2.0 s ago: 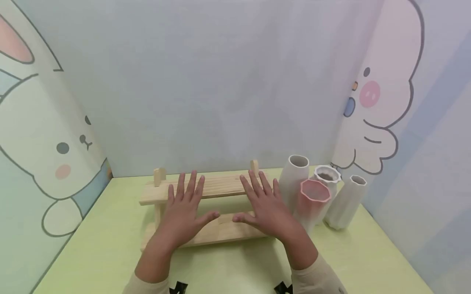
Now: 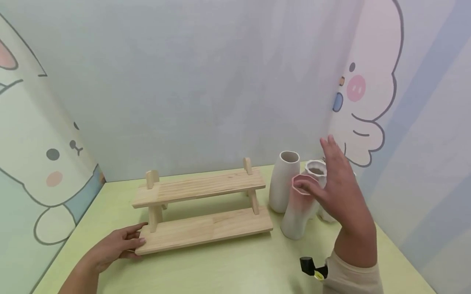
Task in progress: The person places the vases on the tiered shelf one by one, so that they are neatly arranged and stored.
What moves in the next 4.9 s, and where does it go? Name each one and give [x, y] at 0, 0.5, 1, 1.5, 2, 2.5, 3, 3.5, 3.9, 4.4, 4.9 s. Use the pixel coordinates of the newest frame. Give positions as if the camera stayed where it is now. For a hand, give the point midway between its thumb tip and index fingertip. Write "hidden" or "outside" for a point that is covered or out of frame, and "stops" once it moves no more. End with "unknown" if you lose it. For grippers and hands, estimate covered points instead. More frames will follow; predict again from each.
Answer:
pink and white gradient vase: [298, 207] [298, 207] [298, 207] [298, 207] [298, 207] [296, 209] [296, 209] [293, 209] [290, 207] [289, 202] [277, 203]
right hand: [311, 163] [345, 161] [360, 160] [327, 157] [300, 172] [295, 185] [294, 190] [291, 190] [291, 186] [296, 180] [286, 180]

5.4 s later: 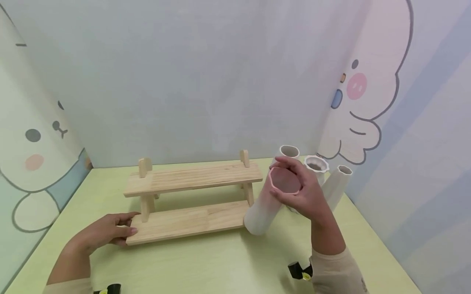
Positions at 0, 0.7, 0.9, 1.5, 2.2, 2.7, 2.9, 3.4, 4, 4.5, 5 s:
pink and white gradient vase: [269, 203] [248, 196] [239, 194] [227, 193] [194, 196] [169, 200] [164, 200] [162, 198] stops
right hand: [275, 177] [248, 173] [237, 170] [218, 170] [177, 172] [145, 176] [139, 177] [140, 168] [144, 175] stops

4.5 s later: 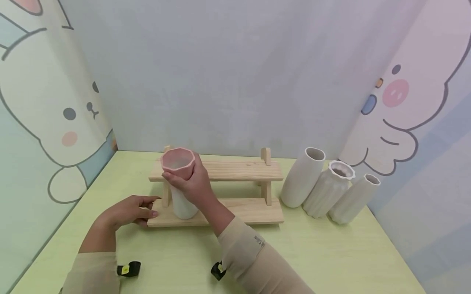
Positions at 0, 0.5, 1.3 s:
right hand: [169, 162] [170, 161] [261, 162]

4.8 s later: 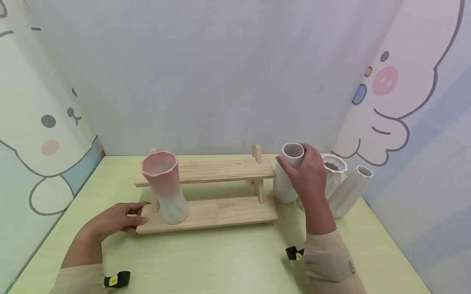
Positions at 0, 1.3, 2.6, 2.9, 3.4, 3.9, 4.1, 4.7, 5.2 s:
smooth white oval vase: [286, 175] [287, 176] [299, 177] [297, 180] [279, 187] [265, 188] [262, 189] [256, 185] [253, 183]
right hand: [292, 153] [291, 151] [307, 149] [306, 151] [283, 158] [269, 163] [266, 164] [255, 158] [251, 155]

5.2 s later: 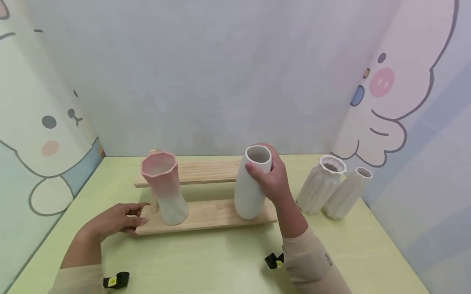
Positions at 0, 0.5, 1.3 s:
right hand: [250, 156] [251, 155] [266, 146]

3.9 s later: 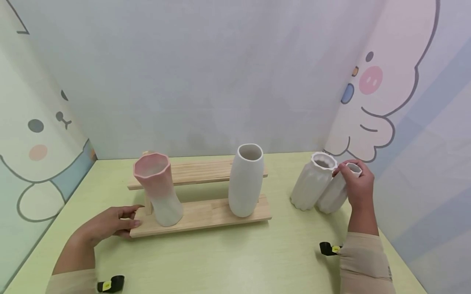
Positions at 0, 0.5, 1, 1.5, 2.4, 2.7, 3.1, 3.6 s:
slim tapered ribbed white vase: [337, 189] [342, 189] [345, 190] [324, 195] [278, 170] [274, 157] [270, 142] [260, 125]
right hand: [346, 166] [352, 164] [356, 161] [334, 165] [292, 148] [286, 134] [279, 113] [261, 91]

